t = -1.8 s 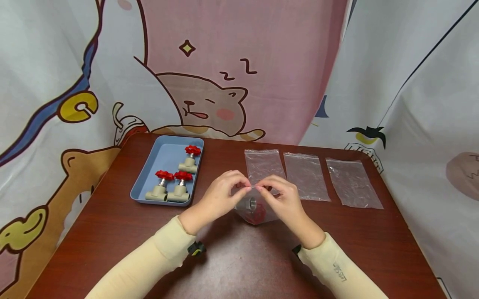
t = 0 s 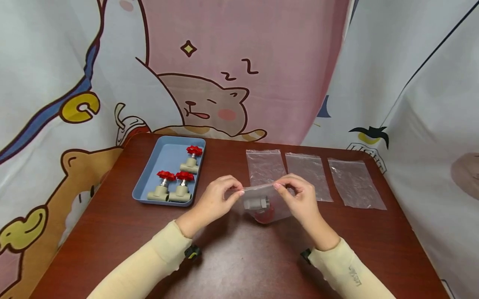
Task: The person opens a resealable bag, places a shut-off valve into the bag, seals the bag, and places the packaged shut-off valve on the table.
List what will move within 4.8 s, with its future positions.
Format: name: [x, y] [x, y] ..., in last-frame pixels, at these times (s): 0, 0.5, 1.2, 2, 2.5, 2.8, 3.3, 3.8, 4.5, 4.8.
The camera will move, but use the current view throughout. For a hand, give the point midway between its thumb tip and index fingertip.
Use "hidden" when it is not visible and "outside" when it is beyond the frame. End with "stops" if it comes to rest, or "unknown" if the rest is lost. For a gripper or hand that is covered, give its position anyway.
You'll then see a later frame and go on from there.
clear zip bag containing a grey valve with red handwheel: [262, 203] [265, 202] [266, 204] [256, 193] [224, 174] [222, 173] [225, 170] [224, 168] stops
left hand: [249, 193] [245, 192] [232, 191] [141, 183] stops
right hand: [280, 186] [286, 182] [283, 187] [262, 170] [228, 153] [226, 149] [229, 139] [230, 144] [230, 161] [233, 167]

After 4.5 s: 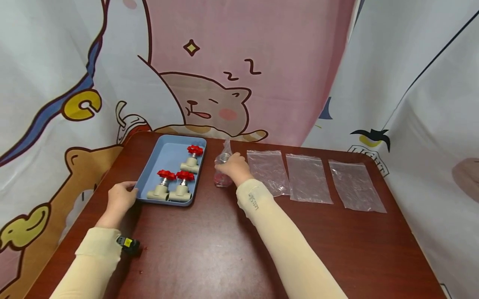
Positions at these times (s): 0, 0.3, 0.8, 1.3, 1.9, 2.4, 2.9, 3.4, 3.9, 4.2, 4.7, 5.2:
clear resealable plastic bag: [268, 172] [268, 172] [268, 172] [268, 172] [268, 172] [268, 172] [268, 175] [271, 172] [287, 166] [291, 167] [286, 177] [279, 193]
left hand: [140, 186] [140, 186] [140, 186] [140, 186] [140, 186] [141, 186] [140, 186] [141, 186] [141, 186] [140, 182] [208, 167] [249, 186]
right hand: [231, 162] [234, 168] [229, 173] [233, 164] [243, 163] [287, 166] [290, 172] [290, 164] [302, 159] [306, 163] [301, 172] [292, 180]

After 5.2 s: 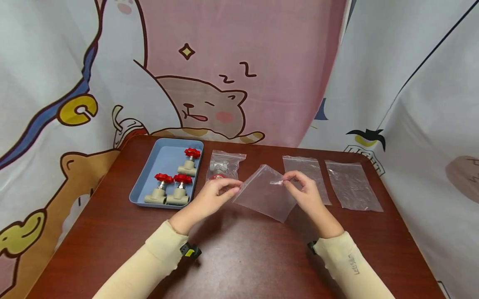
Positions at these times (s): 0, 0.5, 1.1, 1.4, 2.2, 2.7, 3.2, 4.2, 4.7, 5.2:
clear resealable plastic bag: [267, 194] [260, 195] [257, 200] [252, 181] [253, 195] [255, 194] stops
left hand: [246, 188] [246, 193] [247, 192] [230, 184] [236, 183] [246, 184] [243, 180] [239, 186] [194, 157] [194, 156]
right hand: [289, 181] [273, 184] [265, 190] [277, 195] [272, 183] [272, 185] [276, 188] [278, 189] stops

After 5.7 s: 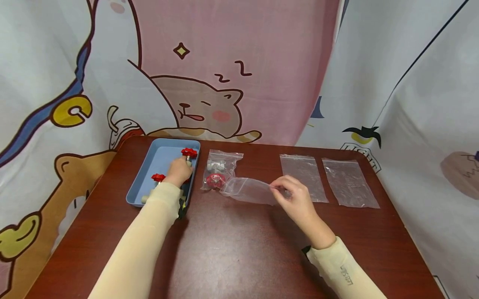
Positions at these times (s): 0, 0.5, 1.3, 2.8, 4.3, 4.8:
beige shut-off valve with red handwheel: [187, 159] [186, 160] [175, 142] [215, 161] [232, 182] [235, 186]
left hand: [194, 163] [188, 165] [177, 141] [214, 159] [233, 180] [240, 184]
right hand: [276, 188] [276, 188] [279, 184] [273, 182] [257, 181] [247, 181]

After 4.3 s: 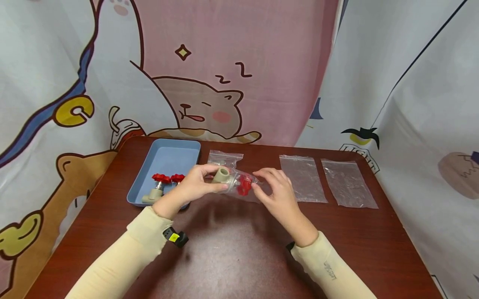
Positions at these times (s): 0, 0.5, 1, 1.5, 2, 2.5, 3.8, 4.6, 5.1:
clear resealable plastic bag: [251, 187] [247, 191] [248, 193] [254, 187] [258, 184] [258, 189] [256, 197] [252, 198] [253, 200]
beige shut-off valve with red handwheel: [232, 181] [235, 185] [240, 191] [249, 186] [250, 187] [250, 190] [261, 207] [257, 205] [255, 204]
left hand: [234, 179] [240, 184] [246, 189] [242, 185] [241, 187] [233, 183] [234, 186] [236, 185] [258, 185]
right hand: [257, 181] [247, 180] [247, 180] [261, 170] [270, 165] [277, 169] [275, 179] [270, 181] [263, 185]

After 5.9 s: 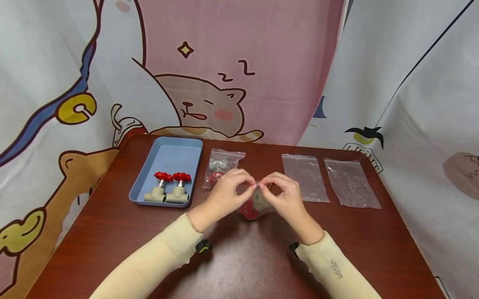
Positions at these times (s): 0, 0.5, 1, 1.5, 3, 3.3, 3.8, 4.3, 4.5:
clear resealable plastic bag: [255, 200] [256, 199] [256, 200] [257, 198] [264, 193] [264, 192] [262, 188] [267, 181] [262, 178]
beige shut-off valve with red handwheel: [257, 204] [257, 204] [257, 204] [259, 204] [270, 200] [268, 199] [267, 195] [270, 190] [264, 188]
left hand: [261, 186] [255, 187] [253, 188] [250, 188] [237, 189] [234, 186] [188, 168] [139, 177] [140, 179]
right hand: [265, 186] [267, 183] [268, 183] [271, 179] [288, 172] [283, 173] [284, 169] [287, 162] [283, 159]

